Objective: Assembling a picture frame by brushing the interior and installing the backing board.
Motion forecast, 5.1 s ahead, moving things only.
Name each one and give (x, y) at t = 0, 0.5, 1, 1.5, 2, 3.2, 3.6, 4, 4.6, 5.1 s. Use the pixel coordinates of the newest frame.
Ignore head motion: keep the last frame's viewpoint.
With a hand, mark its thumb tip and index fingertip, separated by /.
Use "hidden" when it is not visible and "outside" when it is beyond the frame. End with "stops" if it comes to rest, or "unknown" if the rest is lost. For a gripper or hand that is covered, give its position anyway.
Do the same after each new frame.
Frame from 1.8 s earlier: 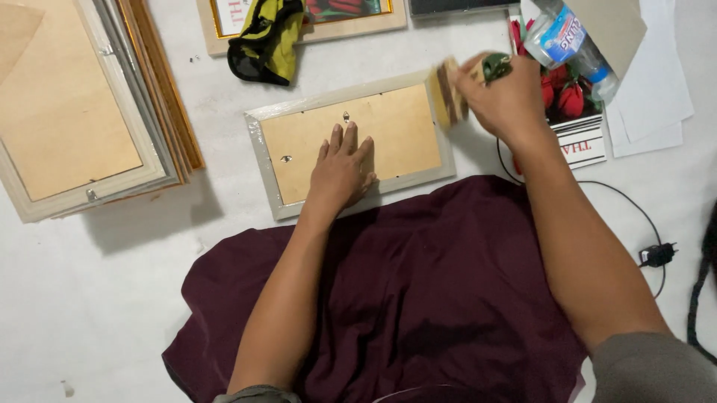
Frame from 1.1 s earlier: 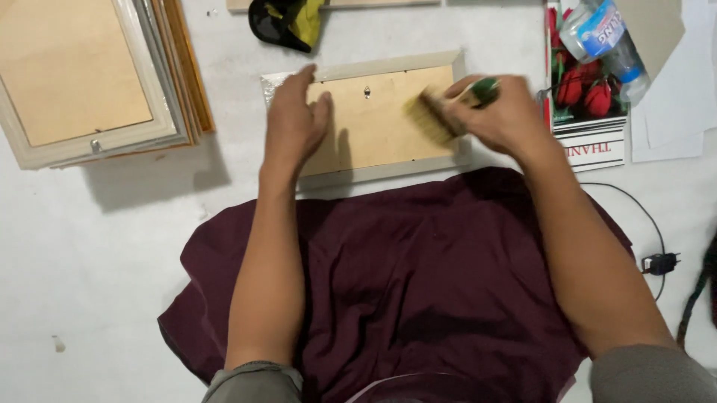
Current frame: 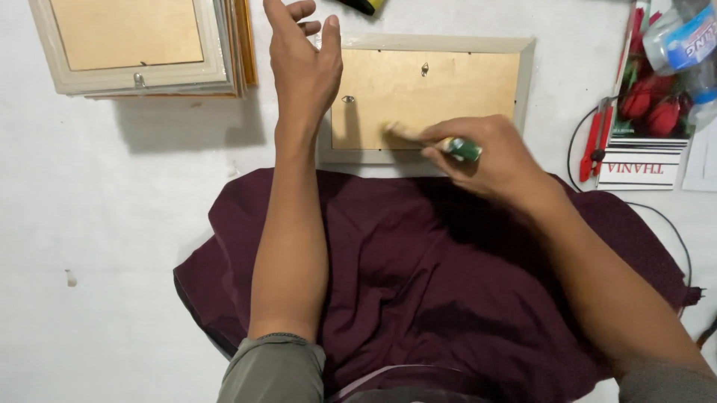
paintbrush with green-tipped handle: (426, 141) (429, 153) (364, 153) (381, 81) (555, 77) (513, 92) (564, 103) (553, 104) (594, 63) (622, 79)
left hand: (334, 22)/(299, 0) (325, 17)/outside (311, 16)/outside (320, 21)/outside (339, 65)/(317, 49) (417, 120)/(401, 65) (417, 138)/(409, 75) (418, 135)/(411, 73) (418, 136)/(410, 74) (414, 109)/(397, 91)
right hand: (428, 153)/(423, 140) (439, 169)/(427, 151) (373, 151)/(371, 141) (392, 72)/(389, 71) (558, 73)/(558, 60) (509, 95)/(506, 84) (554, 100)/(548, 95) (544, 95)/(545, 87) (584, 63)/(581, 56) (626, 55)/(622, 64)

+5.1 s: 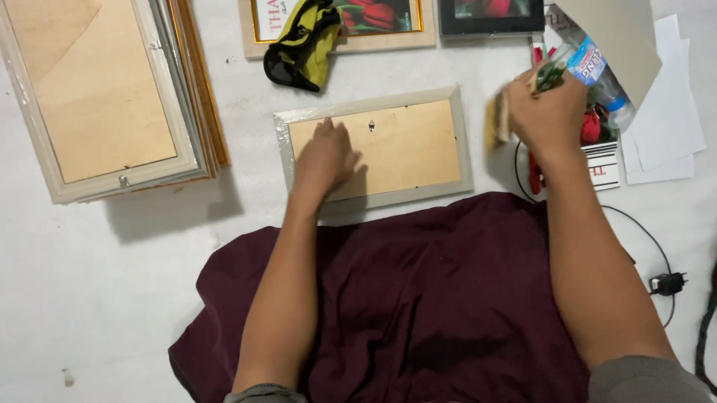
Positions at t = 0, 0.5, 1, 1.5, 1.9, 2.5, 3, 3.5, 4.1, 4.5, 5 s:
gray picture frame with wooden backing: (374, 152) (374, 152) (374, 152) (374, 152) (374, 152) (374, 152) (374, 152) (374, 152) (374, 152) (374, 152) (379, 138)
paintbrush with green-tipped handle: (512, 107) (523, 144) (524, 150) stops
left hand: (358, 157)/(341, 144) (368, 152)/(358, 127) (395, 177)/(390, 145) (397, 182)/(392, 148) (396, 187)/(390, 152) (397, 188)/(390, 151) (396, 190)/(390, 151) (396, 189)/(390, 149) (397, 191)/(390, 149) (346, 150)/(321, 129) (312, 157)/(296, 149)
right hand: (520, 85)/(519, 92) (497, 131)/(509, 112) (452, 151)/(453, 146) (426, 166)/(449, 142) (424, 166)/(446, 141) (423, 168)/(458, 136) (424, 165)/(445, 139) (424, 165)/(445, 138) (423, 166)/(444, 138) (422, 158)/(454, 128) (423, 151)/(455, 121)

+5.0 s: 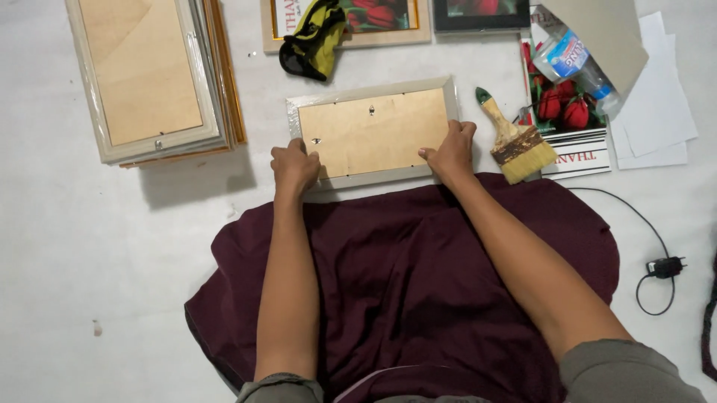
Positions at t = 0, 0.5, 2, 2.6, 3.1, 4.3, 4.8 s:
gray picture frame with wooden backing: (374, 135) (377, 134) (376, 134) (371, 109) (387, 108) (344, 106) (356, 90)
left hand: (317, 155)/(303, 150) (323, 155)/(311, 154) (310, 122)/(289, 137) (288, 111)/(287, 132) (275, 103)/(277, 106) (295, 121)/(293, 101) (334, 119)/(330, 111)
right hand: (420, 153)/(449, 126) (421, 150)/(448, 125) (445, 130)/(456, 136) (452, 111)/(461, 96) (465, 108)/(480, 105) (432, 130)/(438, 128) (436, 108)/(439, 133)

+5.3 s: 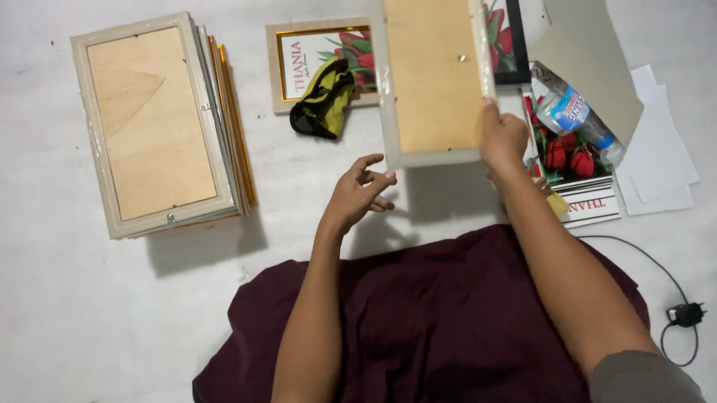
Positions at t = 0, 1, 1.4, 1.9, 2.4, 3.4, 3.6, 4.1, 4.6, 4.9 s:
gray picture frame with wooden backing: (434, 67) (475, 14) (473, 17) (460, 2) stops
yellow and black cloth: (323, 101) (323, 101) (323, 101) (323, 101) (327, 104) (473, 148) stops
gray picture frame with triangular grain on its backing: (151, 123) (151, 123) (151, 123) (151, 123) (151, 123) (151, 123) (151, 123) (151, 123) (131, 117) (138, 110)
left hand: (395, 173)/(380, 160) (371, 149)/(357, 146) (369, 145)/(356, 145) (343, 136)/(334, 134) (307, 137)/(293, 140) (297, 142)/(283, 143) (273, 142)/(260, 145) (228, 162)/(224, 163) (204, 173)/(214, 172) (192, 180)/(211, 177)
right hand: (489, 103)/(484, 131) (524, 31)/(522, 64) (518, 33)/(521, 55) (423, 60)/(431, 26) (337, 123)/(337, 107) (425, 182)/(440, 162) (388, 179)/(400, 164) (262, 168)/(267, 156) (185, 177)/(215, 167) (204, 162)/(218, 172)

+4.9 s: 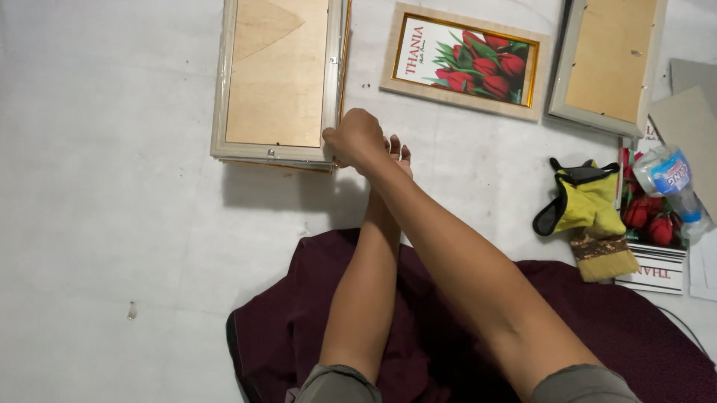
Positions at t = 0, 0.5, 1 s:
left hand: (326, 144)/(330, 147) (316, 153)/(332, 155) (291, 122)/(288, 134)
right hand: (332, 131)/(341, 145) (322, 124)/(341, 137) (327, 91)/(340, 103)

